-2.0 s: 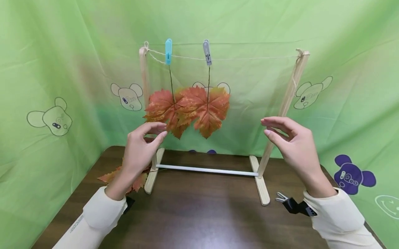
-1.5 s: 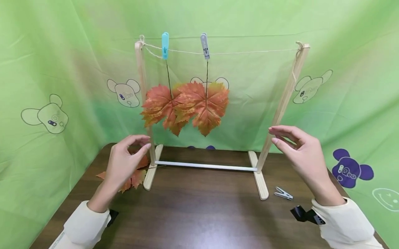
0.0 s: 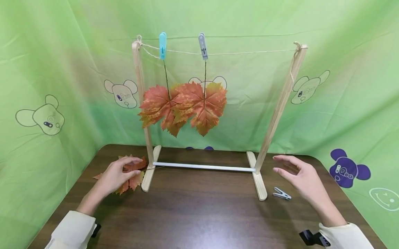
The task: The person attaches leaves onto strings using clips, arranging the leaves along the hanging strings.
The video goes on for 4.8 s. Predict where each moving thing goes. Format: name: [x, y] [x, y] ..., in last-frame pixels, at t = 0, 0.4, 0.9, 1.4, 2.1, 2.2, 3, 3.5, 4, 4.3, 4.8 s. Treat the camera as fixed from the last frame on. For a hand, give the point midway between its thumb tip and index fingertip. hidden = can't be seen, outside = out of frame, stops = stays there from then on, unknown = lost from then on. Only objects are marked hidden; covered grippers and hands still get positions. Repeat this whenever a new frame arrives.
gray plastic clothespin: [282, 194] [282, 194] [282, 194] [282, 194] [279, 192] [279, 191] [278, 190] [277, 190] [277, 189] [277, 189] [277, 185]
left hand: [152, 166] [154, 168] [155, 167] [156, 168] [157, 169] [157, 169] [158, 169] [157, 170] [157, 171] [155, 171] [159, 170]
right hand: [284, 163] [282, 170] [282, 178] [283, 182] [283, 186] [284, 186] [284, 190] [284, 191] [285, 191] [284, 190] [285, 186]

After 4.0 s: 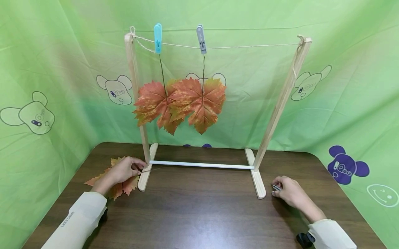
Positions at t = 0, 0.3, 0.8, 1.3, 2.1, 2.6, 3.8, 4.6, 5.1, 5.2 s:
orange maple leaf: [118, 178] [120, 183] [122, 189] [130, 190] [149, 178] [165, 169] [207, 159] [231, 143] [243, 135] [244, 133]
gray plastic clothespin: [276, 187] [277, 187] [277, 184] [275, 178] [270, 171] [268, 164] [262, 138] [267, 119] [269, 106] [271, 104]
left hand: [154, 170] [152, 170] [155, 170] [165, 171] [181, 162] [194, 152] [231, 135] [251, 117] [261, 105] [263, 102]
right hand: [284, 189] [283, 188] [284, 184] [281, 178] [276, 172] [274, 164] [269, 137] [274, 119] [277, 105] [279, 102]

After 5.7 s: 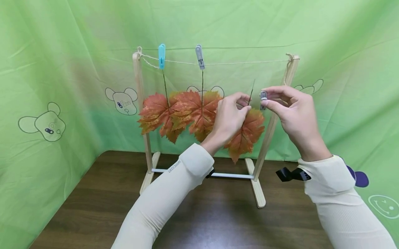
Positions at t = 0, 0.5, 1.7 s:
orange maple leaf: [244, 131] [247, 124] [248, 117]
gray plastic clothespin: [263, 100] [263, 80] [263, 52]
left hand: [261, 102] [264, 94] [266, 89]
right hand: [271, 96] [273, 74] [274, 44]

